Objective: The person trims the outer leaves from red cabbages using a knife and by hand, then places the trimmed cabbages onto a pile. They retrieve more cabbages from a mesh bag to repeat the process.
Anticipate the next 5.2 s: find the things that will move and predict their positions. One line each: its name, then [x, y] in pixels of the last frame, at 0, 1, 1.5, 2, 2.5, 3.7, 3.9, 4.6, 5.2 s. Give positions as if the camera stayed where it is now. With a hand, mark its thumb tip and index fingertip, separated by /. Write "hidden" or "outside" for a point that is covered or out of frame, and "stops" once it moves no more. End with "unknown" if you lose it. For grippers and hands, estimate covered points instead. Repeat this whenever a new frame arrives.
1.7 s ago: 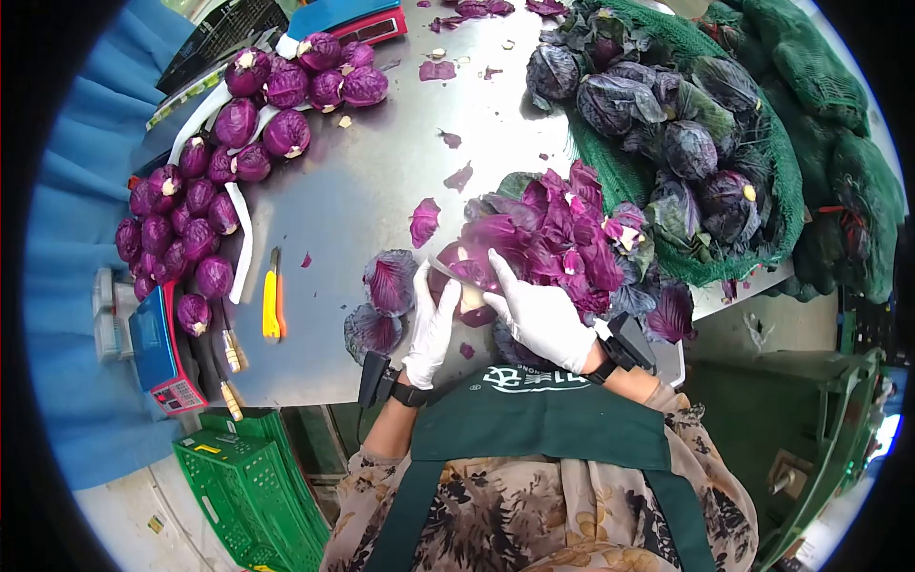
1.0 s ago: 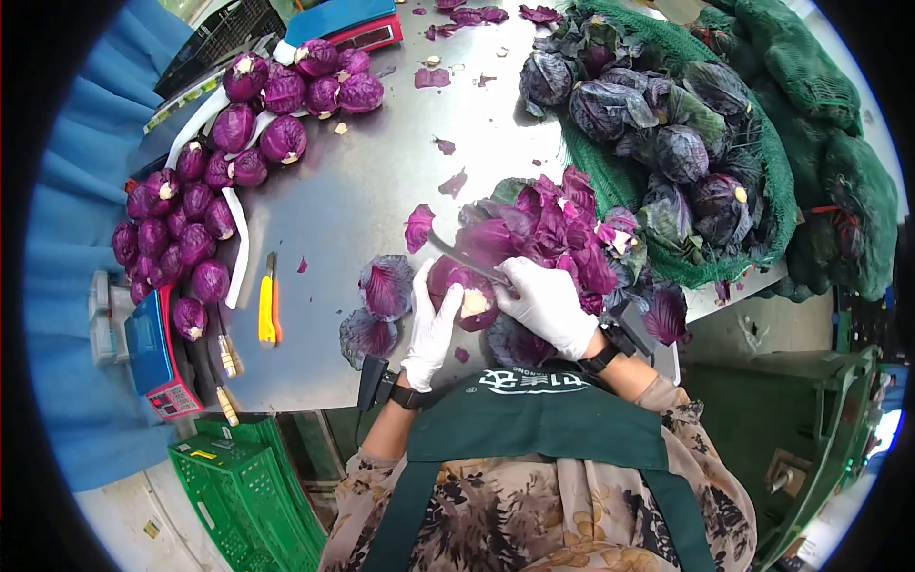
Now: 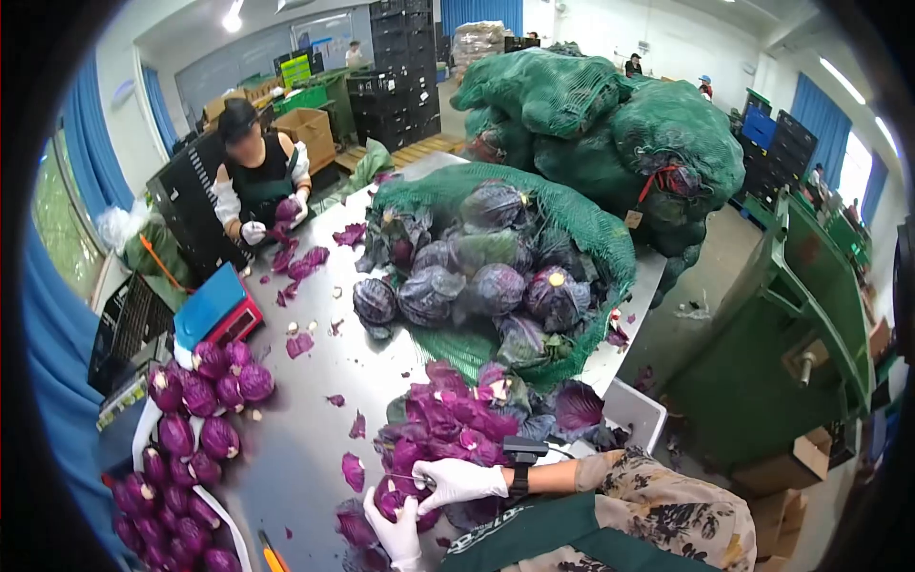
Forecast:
curved knife with yellow handle: [419, 479] [450, 426] [421, 461] [433, 485] [429, 479] [480, 431] [456, 445] [443, 503] [429, 472]
large bright purple cabbage: [399, 496] [410, 506] [428, 504] [440, 501] [441, 499] [435, 507] [435, 507] [431, 513] [422, 516]
left hand: [407, 501]/[374, 489] [405, 517]/[377, 496] [437, 518]/[398, 487] [467, 514]/[413, 484] [468, 510]/[415, 482] [458, 525]/[402, 491] [458, 528]/[401, 491] [462, 526]/[400, 503] [449, 541]/[387, 493]
right hand: [419, 510]/[421, 483] [445, 441]/[449, 442] [436, 496]/[424, 453] [449, 498]/[433, 474] [446, 480]/[443, 473] [478, 432]/[466, 427] [451, 470]/[437, 428] [449, 508]/[431, 488] [443, 496]/[412, 458]

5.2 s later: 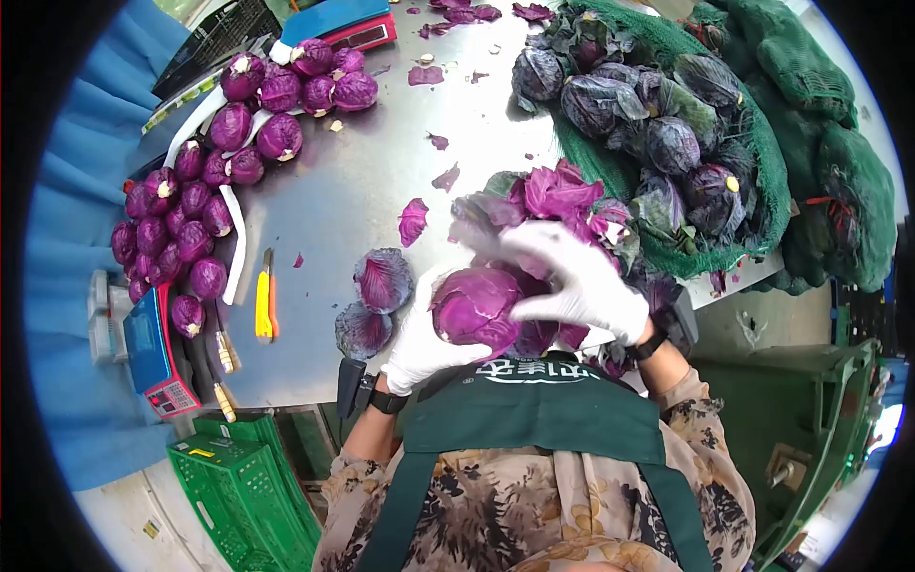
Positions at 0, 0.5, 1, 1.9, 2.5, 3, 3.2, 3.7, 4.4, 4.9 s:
curved knife with yellow handle: [526, 265] [528, 253] [529, 243] [519, 235] [521, 280] [498, 226] [495, 263] [453, 308] [439, 290] [539, 234]
large bright purple cabbage: [476, 310] [490, 324] [460, 270] [464, 259] [466, 236] [423, 241] [328, 222] [172, 229] [159, 214] [160, 222]
left hand: [487, 356]/[452, 262] [493, 377]/[465, 271] [390, 262]/[438, 246] [419, 263]/[443, 234] [490, 306]/[412, 195] [451, 276]/[378, 216] [326, 229]/[305, 206] [178, 214]/[151, 246] [166, 205]/[151, 210] [391, 324]/[378, 247]
right hand: [522, 302]/[518, 236] [546, 224]/[547, 228] [509, 275]/[498, 244] [509, 271]/[506, 212] [535, 221]/[496, 253] [467, 255]/[474, 244] [480, 299]/[477, 308] [459, 311]/[449, 325] [448, 300]/[440, 327] [537, 235]/[524, 247]

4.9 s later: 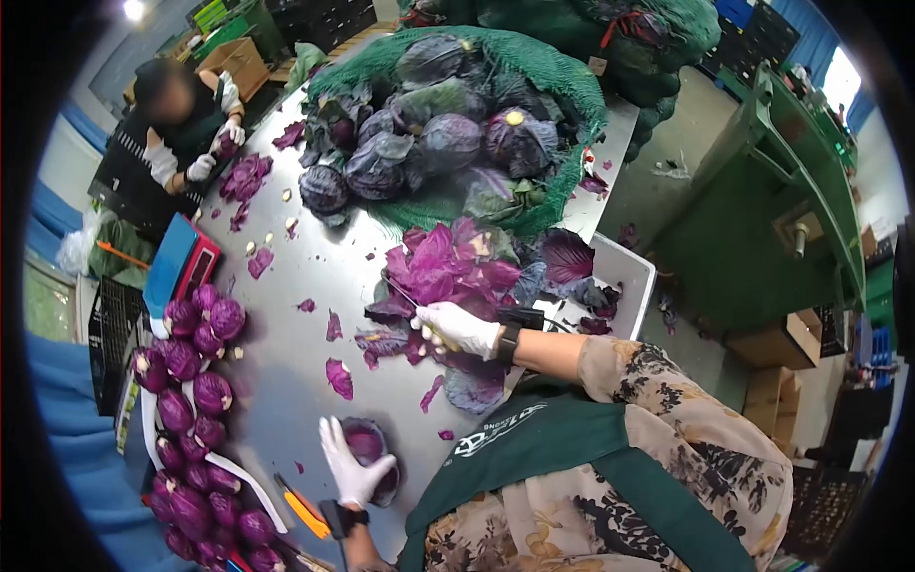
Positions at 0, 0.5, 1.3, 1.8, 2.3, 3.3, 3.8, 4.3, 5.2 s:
curved knife with yellow handle: [419, 309] [556, 314] [667, 259] [881, 289] hidden hidden [549, 230] [443, 358] [445, 361]
dark red cabbage with pale stem: [520, 143] [520, 143] [520, 143] [525, 144] [465, 230] [393, 401] [388, 374] [412, 386] [412, 379]
round dark veined red cabbage: [450, 143] [450, 143] [450, 143] [450, 143] [426, 207] [382, 343] [373, 304] [383, 299] [383, 299]
heap of purple cabbage leaves: [452, 272] [532, 274] [596, 299] stops
cupped blue-purple cabbage leaf: [365, 443] [510, 309] hidden hidden hidden hidden hidden hidden hidden
left hand: [389, 458]/[331, 418] [525, 342]/[488, 286] [509, 161]/[482, 112] [532, 160]/[498, 113] [474, 241]/[422, 201] [399, 400]/[352, 391] [402, 375]/[348, 365] [432, 392]/[375, 373] [431, 385]/[378, 365]
right hand: [418, 310]/[418, 328] [559, 312]/[549, 329] [661, 262]/[652, 268] unknown

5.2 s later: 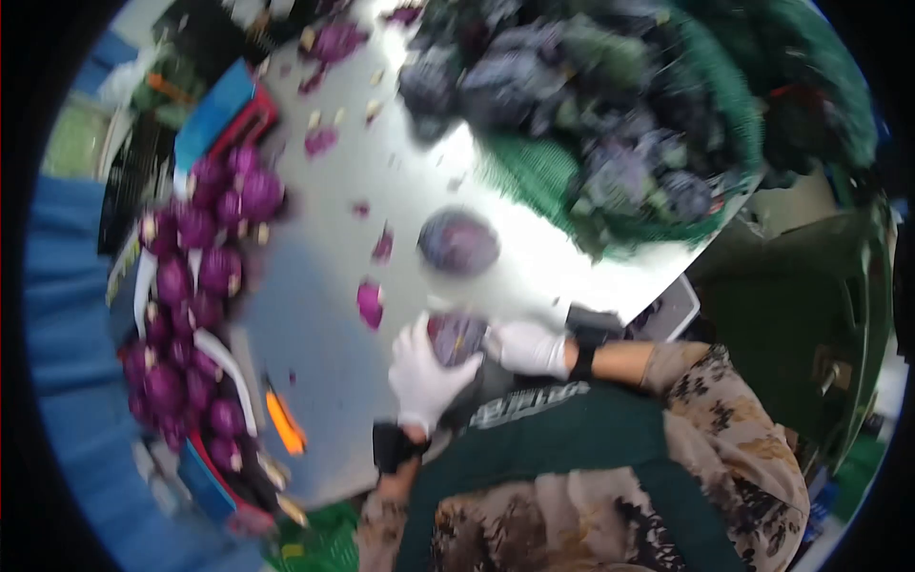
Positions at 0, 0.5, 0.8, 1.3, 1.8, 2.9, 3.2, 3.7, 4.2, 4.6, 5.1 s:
curved knife with yellow handle: [493, 332] [487, 335] [480, 324] [509, 334] [548, 276] [480, 367] [473, 368] [487, 325] [491, 337] [494, 347] [476, 354]
dark red cabbage with pale stem: [456, 343] [452, 362] [446, 369] [463, 345] [461, 341] [458, 359] [458, 357] [465, 353] [454, 379] [474, 366] [481, 366]
left hand: [474, 359]/[426, 317] [473, 366]/[422, 326] [469, 361]/[422, 325] [469, 357]/[434, 318] [462, 358]/[424, 326] [485, 379]/[432, 329] [488, 377]/[436, 328] [486, 375]/[435, 331] [465, 389]/[426, 354] [500, 381]/[456, 331] [506, 395]/[453, 321]
right hand: [489, 350]/[498, 346] [483, 348]/[490, 339] [477, 340]/[466, 308] [501, 347]/[478, 311] [547, 295]/[544, 299] [492, 376]/[471, 327] [485, 376]/[460, 329] [487, 338]/[469, 315] [511, 325]/[496, 306] [502, 377]/[497, 319] [492, 394]/[492, 354]

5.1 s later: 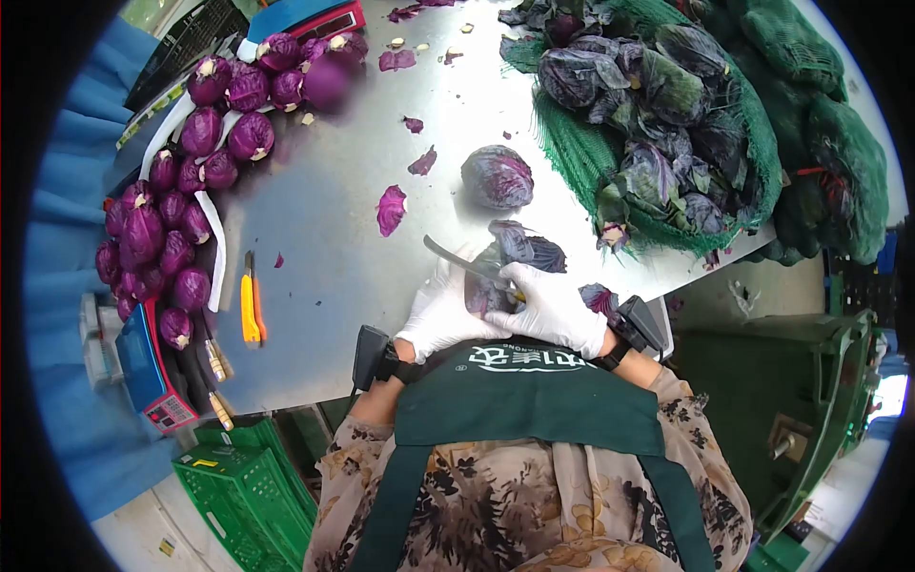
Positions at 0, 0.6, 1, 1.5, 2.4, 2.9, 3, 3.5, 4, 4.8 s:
curved knife with yellow handle: [489, 276] [547, 255] [508, 280] [494, 276] [479, 269] [471, 280] [467, 276] [498, 223] [545, 227] [486, 274]
dark red cabbage with pale stem: [489, 290] [482, 307] [484, 308] [467, 307] [456, 286] [443, 272] [442, 270] [450, 286] [448, 301] [471, 282]
left hand: [505, 327]/[477, 238] [488, 347]/[471, 262] [485, 330]/[477, 272] [469, 328]/[454, 275] [477, 315]/[428, 254] [463, 298]/[428, 245] [464, 295]/[429, 243] [466, 320]/[427, 256] [450, 304]/[435, 273] [470, 278]/[453, 269]
right hand: [492, 320]/[504, 283] [542, 261]/[543, 249] [504, 323]/[511, 268] [506, 292]/[504, 271] [489, 283]/[477, 249] [476, 295]/[465, 243] [470, 291]/[460, 241] [492, 241]/[483, 223] [552, 234]/[539, 233] [484, 304]/[488, 252]

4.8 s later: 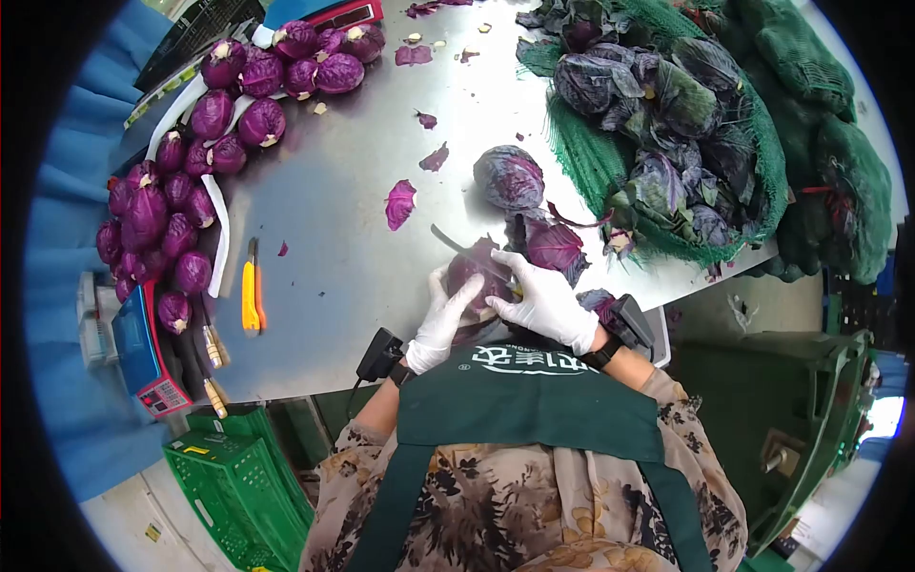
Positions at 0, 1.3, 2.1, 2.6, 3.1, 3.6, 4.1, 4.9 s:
curved knife with yellow handle: [495, 273] [502, 275] [561, 253] [524, 272] [525, 275] [535, 267] [482, 282] [473, 266]
dark red cabbage with pale stem: [479, 280] [488, 296] [471, 295] [469, 291] [473, 292] [452, 285] [437, 274] [454, 285]
left hand: [478, 276]/[460, 266] [496, 324]/[479, 256] [482, 328]/[454, 256] [481, 326]/[452, 254] [484, 326]/[462, 256] [461, 315]/[432, 254] [449, 299]/[419, 250] [470, 309]/[433, 251]
right hand: [490, 303]/[497, 252] [496, 313]/[501, 265] [543, 262]/[541, 253] [507, 282]/[516, 270] [506, 290]/[514, 281] [530, 283]/[531, 255] [474, 304]/[461, 258] [458, 294]/[467, 260]

